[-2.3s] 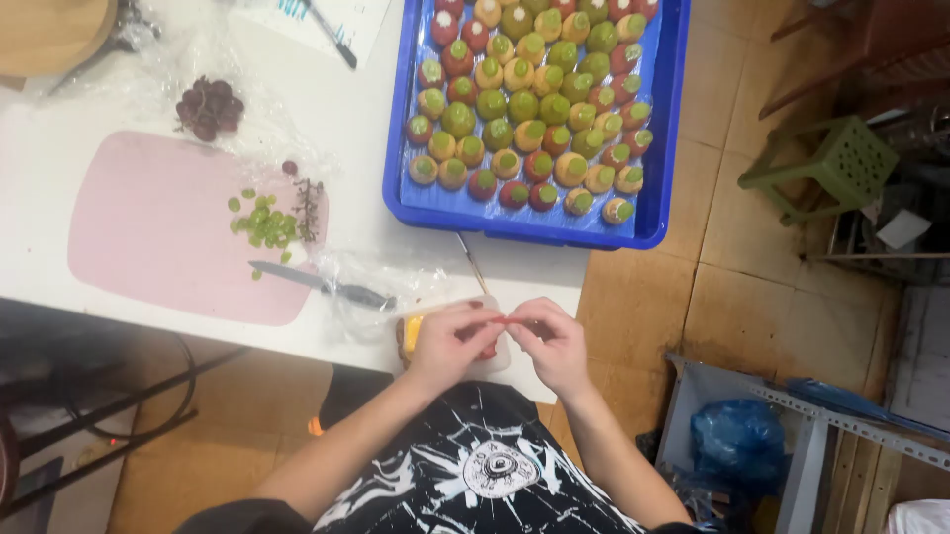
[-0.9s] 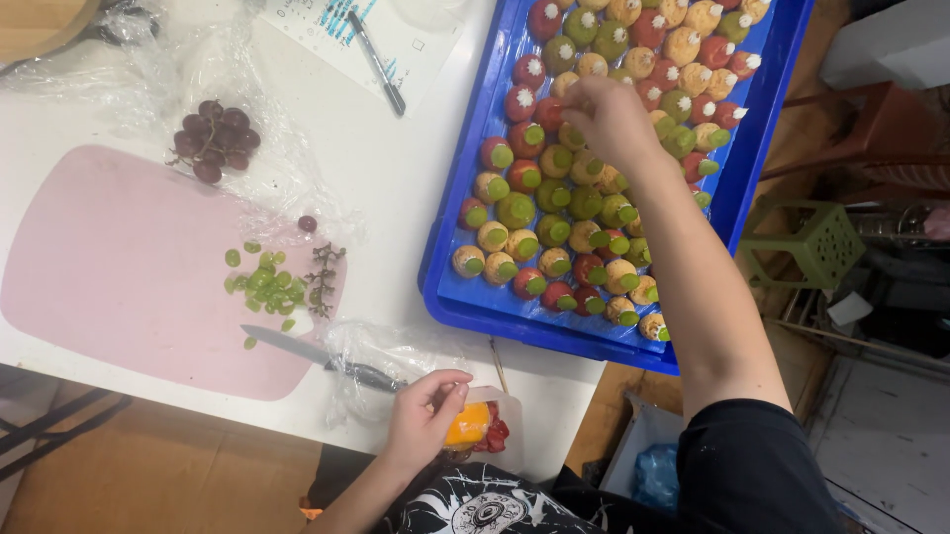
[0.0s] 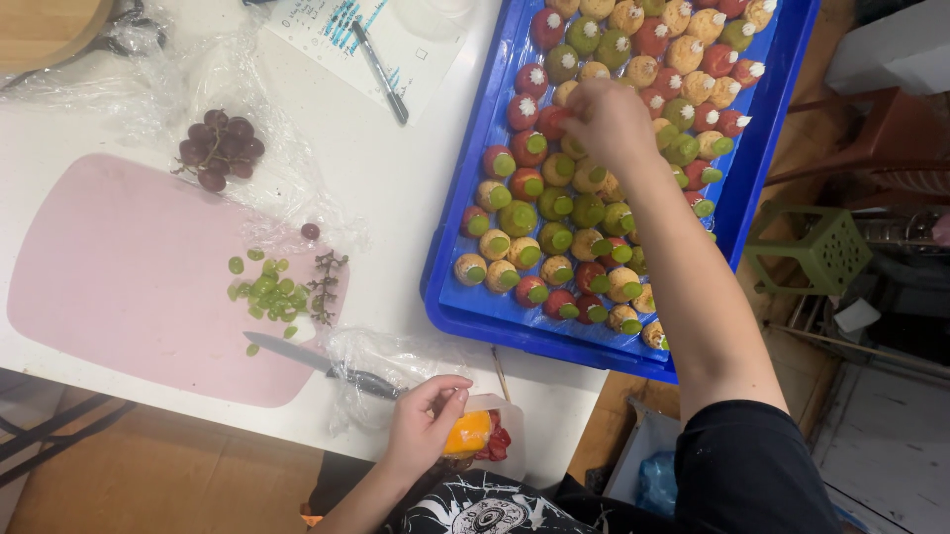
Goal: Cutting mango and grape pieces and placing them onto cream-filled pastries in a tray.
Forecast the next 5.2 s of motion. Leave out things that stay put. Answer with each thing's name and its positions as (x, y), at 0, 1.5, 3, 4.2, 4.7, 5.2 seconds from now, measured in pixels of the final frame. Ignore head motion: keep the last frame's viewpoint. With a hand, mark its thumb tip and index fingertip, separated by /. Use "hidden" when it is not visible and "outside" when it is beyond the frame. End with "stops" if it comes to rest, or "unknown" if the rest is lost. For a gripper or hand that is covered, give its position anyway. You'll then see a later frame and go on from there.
peeled yellow mango: (469, 432) (454, 430) (419, 429) (329, 458) (346, 453) (352, 453)
clear plastic mango wrap: (469, 432) (454, 430) (419, 426) (326, 451) (342, 447) (349, 446)
red strawberry piece: (563, 114) (561, 147) stops
left hand: (463, 396)/(469, 387) (436, 422)/(441, 405) (418, 454)/(421, 401) (327, 457)/(309, 404) (345, 452)/(326, 397) (357, 453)/(336, 398)
right hand: (560, 123)/(576, 109) (581, 360)/(583, 353) (480, 426)/(476, 396) (410, 416)/(407, 401) (450, 438)/(443, 422) (465, 440)/(461, 423)

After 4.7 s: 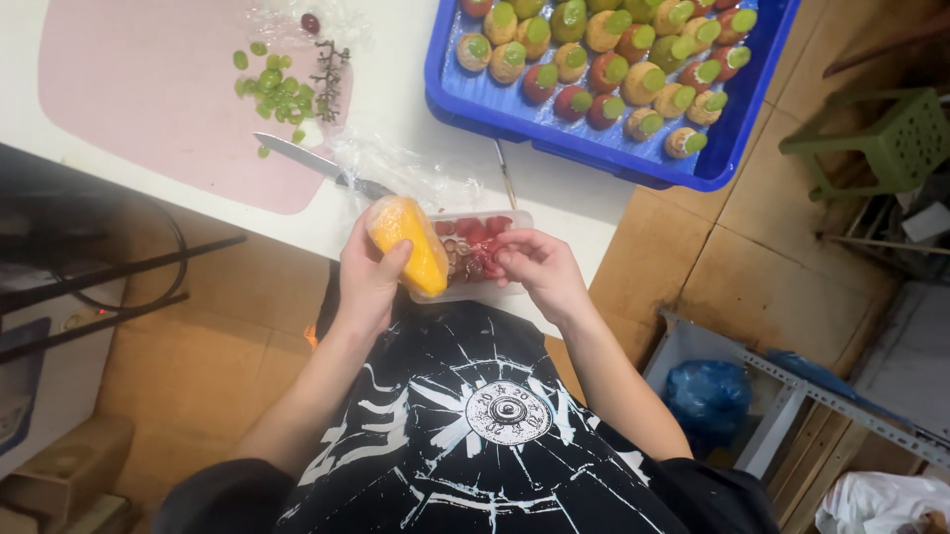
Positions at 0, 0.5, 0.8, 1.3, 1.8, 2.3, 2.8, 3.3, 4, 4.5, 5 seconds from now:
peeled yellow mango: (410, 246) (414, 251) (418, 256) (395, 238) (394, 247) (391, 247) (394, 253) (408, 254) (484, 259) stops
clear plastic mango wrap: (407, 240) (411, 243) (415, 248) (392, 232) (393, 241) (389, 241) (393, 246) (407, 247) (482, 253) stops
red strawberry piece: hidden hidden hidden hidden hidden hidden hidden (483, 241) (580, 64) outside outside
left hand: (409, 243)/(389, 201) (420, 249)/(398, 205) (421, 253)/(399, 210) (396, 237)/(372, 195) (390, 238)/(376, 203) (380, 233)/(376, 206) (387, 237)/(383, 211) (401, 237)/(397, 212) (476, 250)/(464, 222) (484, 249)/(472, 223) (482, 244)/(473, 220)
right hand: (506, 255)/(499, 242) (519, 260)/(515, 246) (523, 259)/(521, 244) (483, 268)/(480, 253) (504, 254)/(501, 237) (459, 265)/(460, 251) (450, 243)/(446, 236) (473, 251)/(470, 238) outside outside outside

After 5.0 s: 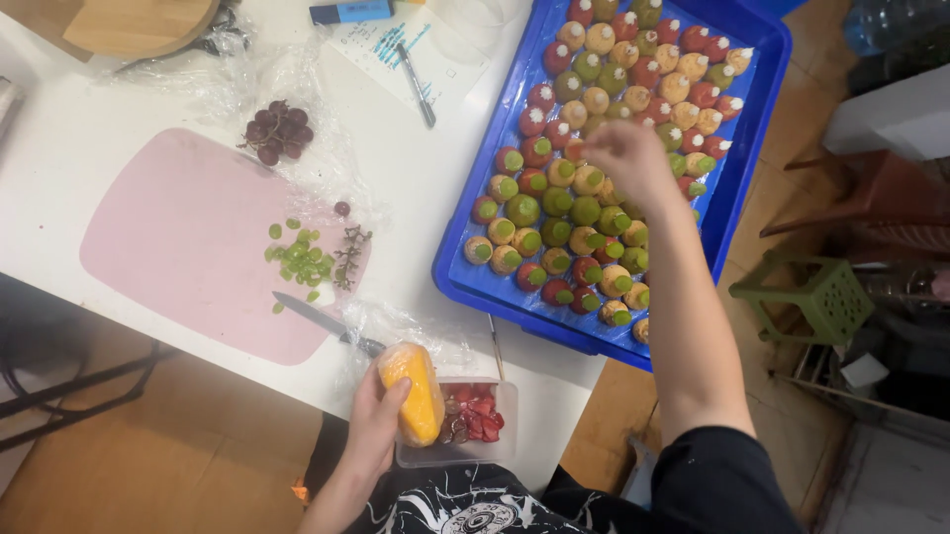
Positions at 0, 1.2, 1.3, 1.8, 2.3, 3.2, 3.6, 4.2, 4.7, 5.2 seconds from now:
peeled yellow mango: (411, 395) (351, 412) (363, 413) (384, 413) (299, 395) (210, 311) (191, 298) (150, 275) (225, 264) (224, 292)
black-handled kitchen knife: (341, 329) (341, 329) (341, 329) (341, 329) (341, 329) (341, 329) (341, 329) (341, 329) (341, 329) (386, 385)
clear plastic mango wrap: (410, 389) (353, 398) (365, 399) (384, 393) (309, 382) (271, 345) (246, 315) (178, 309) (198, 295) (199, 339)
red strawberry piece: (576, 150) (454, 390) hidden hidden hidden hidden hidden hidden hidden hidden
left hand: (407, 381)/(403, 352) (325, 395)/(347, 374) (331, 394)/(360, 379) (342, 395)/(352, 369) (271, 368)/(283, 369) (190, 292)/(240, 300) (176, 286)/(222, 285) (186, 252)/(242, 269) (254, 255)/(280, 272) (225, 266)/(250, 281)
right hand: (587, 156)/(593, 146) (460, 402)/(457, 383) (437, 416)/(436, 381) (407, 415)/(401, 374) (311, 385)/(327, 344) (251, 336)/(265, 319) (273, 340)/(268, 337) (275, 362)/(281, 346) (289, 417)/(291, 404) (388, 394)/(399, 371)

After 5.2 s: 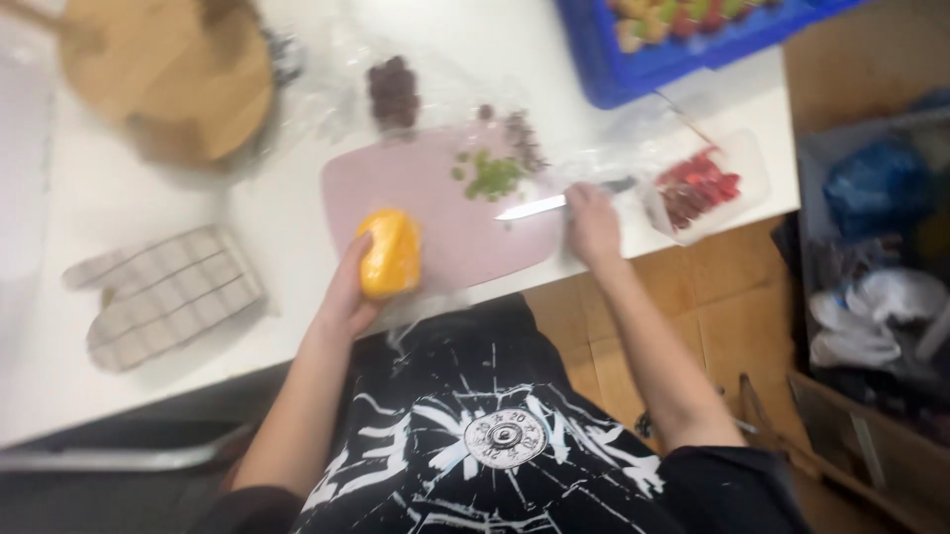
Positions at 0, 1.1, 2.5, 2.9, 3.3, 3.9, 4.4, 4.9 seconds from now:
peeled yellow mango: (389, 254) (399, 270) (367, 287) (357, 263) (339, 262) (364, 254) stops
black-handled kitchen knife: (564, 200) (390, 251) (517, 278) (701, 258) (600, 212) (598, 181) (592, 174) (626, 139)
clear plastic mango wrap: (413, 297) (438, 275) (513, 302) (689, 238) (606, 163) stops
left hand: (369, 236)/(396, 231) (377, 268)/(405, 253) (302, 286)/(404, 254) (300, 256)/(373, 234) (302, 261)/(358, 241) (371, 260)/(357, 226) (379, 263)/(356, 230) (379, 258)/(354, 224)
right hand: (578, 220)/(569, 195) (474, 260)/(479, 223) (645, 260)/(651, 215) (771, 196)/(802, 153) (638, 177)/(654, 156) (659, 179)/(662, 166) (603, 165)/(610, 155) (645, 151)/(651, 133)

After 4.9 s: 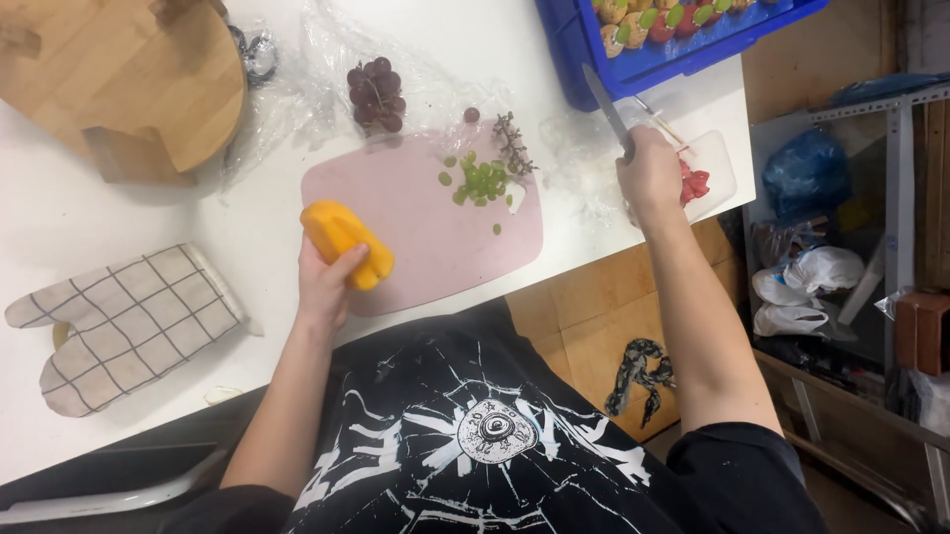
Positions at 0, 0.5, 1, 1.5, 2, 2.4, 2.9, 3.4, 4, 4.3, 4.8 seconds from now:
peeled yellow mango: (347, 243) (340, 254) (390, 225) (379, 249) (380, 250) (386, 254) (414, 243) (426, 236) stops
black-handled kitchen knife: (622, 133) (576, 173) (512, 269) (451, 267) (423, 278) (419, 243) (437, 228) (459, 271) (480, 250) (448, 231) (444, 233)
left hand: (363, 248)/(337, 213) (357, 256)/(332, 224) (392, 241)/(374, 202) (360, 276)/(342, 248) (364, 267)/(342, 239) (377, 282)/(352, 233) (406, 261)/(387, 238) (425, 241)/(407, 235) (432, 245)/(400, 215) (421, 242)/(396, 210) (434, 256)/(400, 195)
right hand: (622, 159)/(628, 143) (560, 174)/(563, 181) (505, 284)/(508, 253) (464, 285)/(460, 272) (442, 295)/(442, 284) (425, 268)/(429, 243) (442, 261)/(441, 243) (474, 290)/(469, 303) (485, 263)/(483, 252) (454, 255)/(453, 240) (449, 259)/(447, 247)

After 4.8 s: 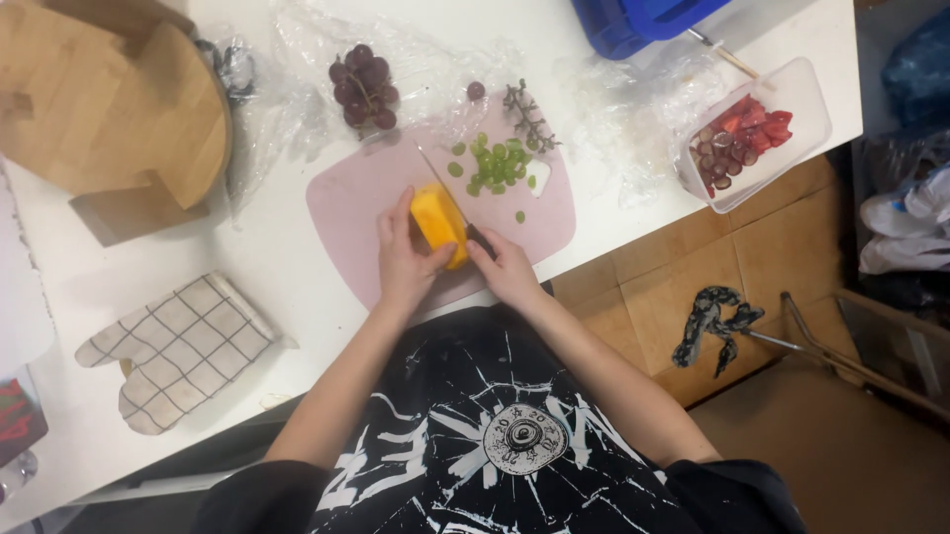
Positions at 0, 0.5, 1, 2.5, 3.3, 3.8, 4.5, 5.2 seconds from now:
peeled yellow mango: (439, 223) (443, 223) (436, 223) (424, 216) (428, 218) (426, 218) (362, 225) (336, 233)
black-handled kitchen knife: (463, 218) (479, 232) (480, 254) (465, 237) (464, 235) (463, 232) (507, 272) (518, 275)
thin mango slice: hidden hidden hidden hidden hidden hidden (418, 208) (429, 251)
left hand: (452, 245)/(407, 188) (451, 234)/(403, 194) (444, 229)/(429, 215) (431, 216)/(424, 208) (428, 214)/(423, 200) (427, 215)/(425, 205) (347, 236)/(325, 219) (418, 253)/(413, 235)
right hand: (469, 246)/(468, 231) (485, 251)/(480, 246) (496, 271)/(489, 286) (479, 249)/(486, 260) (476, 245)/(480, 254) (473, 239)/(481, 251) (520, 281)/(531, 292) (534, 283)/(539, 305)

